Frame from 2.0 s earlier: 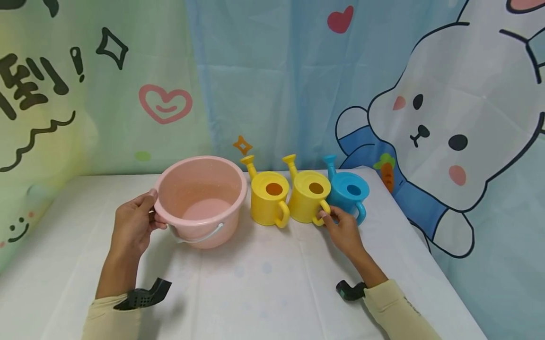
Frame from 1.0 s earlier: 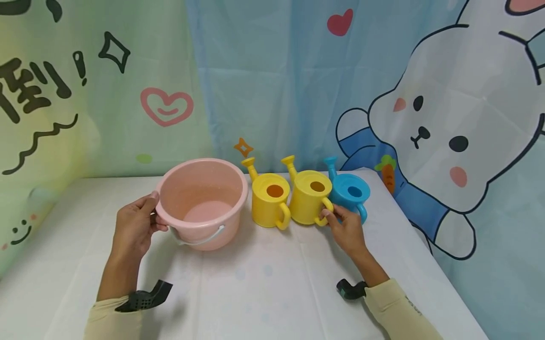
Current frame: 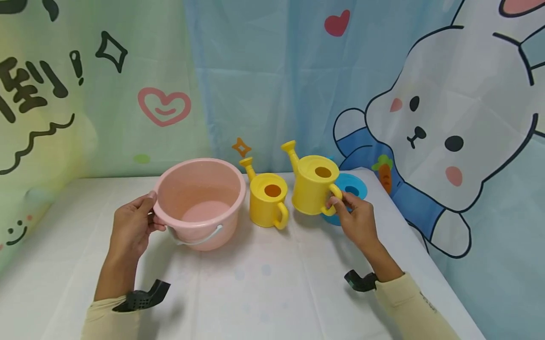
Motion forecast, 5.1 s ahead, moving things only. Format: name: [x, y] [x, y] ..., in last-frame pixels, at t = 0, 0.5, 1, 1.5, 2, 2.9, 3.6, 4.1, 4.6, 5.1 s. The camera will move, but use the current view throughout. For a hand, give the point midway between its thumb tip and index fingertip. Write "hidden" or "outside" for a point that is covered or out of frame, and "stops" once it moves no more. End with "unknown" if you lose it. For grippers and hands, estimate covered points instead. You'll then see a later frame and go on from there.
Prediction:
yellow watering can: [314, 185] [312, 178] [313, 173] [303, 173] [297, 171] [284, 176] [281, 185] [281, 184] [282, 181] [283, 178]
right hand: [336, 199] [335, 192] [341, 185] [334, 184] [331, 180] [318, 176] [312, 179] [311, 176] [311, 172] [310, 167]

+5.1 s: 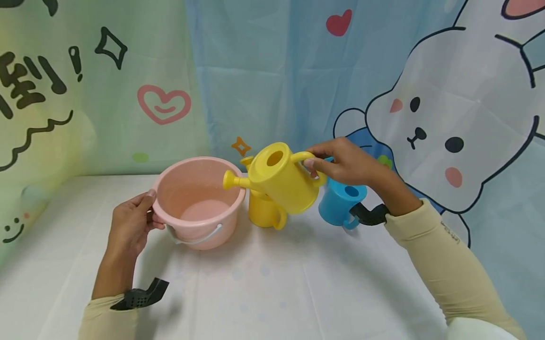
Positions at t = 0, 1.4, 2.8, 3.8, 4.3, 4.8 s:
yellow watering can: [284, 178] [281, 170] [278, 161] [275, 159] [272, 158] [269, 157]
right hand: [311, 167] [304, 157] [293, 143] [288, 142] [282, 139] [279, 138]

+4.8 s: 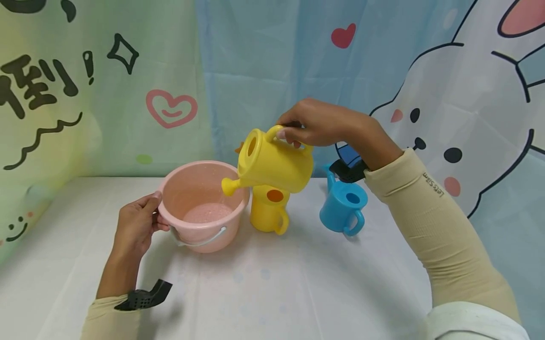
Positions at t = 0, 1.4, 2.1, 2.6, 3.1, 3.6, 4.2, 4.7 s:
right hand: [285, 143] [277, 138] [272, 135] [271, 135] [270, 136] [268, 137] stops

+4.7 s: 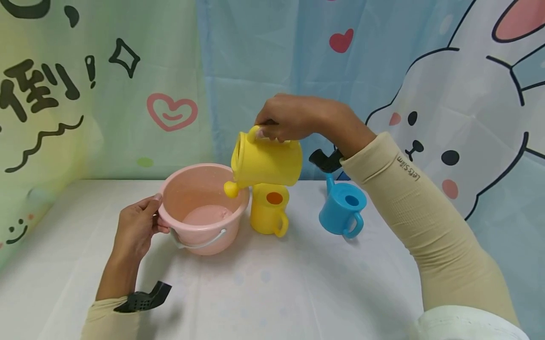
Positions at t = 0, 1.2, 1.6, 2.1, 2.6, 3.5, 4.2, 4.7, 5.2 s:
yellow watering can: [267, 160] [267, 157] [266, 157] [266, 152] [269, 160] [267, 163] [267, 167] [271, 160] [283, 159]
right hand: [266, 141] [264, 140] [263, 139] [265, 137] [278, 141] [288, 149] [298, 159] [306, 156] [317, 162]

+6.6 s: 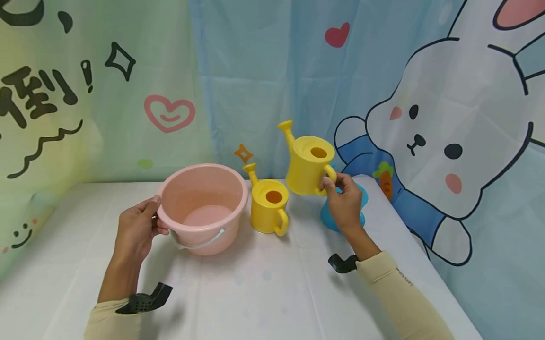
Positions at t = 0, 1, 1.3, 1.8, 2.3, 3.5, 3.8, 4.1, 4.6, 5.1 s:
yellow watering can: [310, 166] [306, 185] [305, 190] [304, 194] [302, 195] [305, 199] stops
right hand: [332, 176] [324, 195] [322, 197] [321, 201] [319, 202] [321, 213] [320, 213] [322, 215] [338, 218] [369, 210]

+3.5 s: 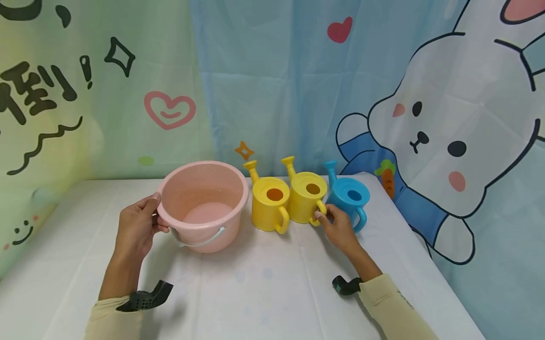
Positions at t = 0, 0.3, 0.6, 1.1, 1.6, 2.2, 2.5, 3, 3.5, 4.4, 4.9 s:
right hand: [322, 211] [321, 211] [323, 213] [339, 216] [371, 209] [367, 217] [366, 218] [361, 219] [360, 217] [364, 216] [371, 208]

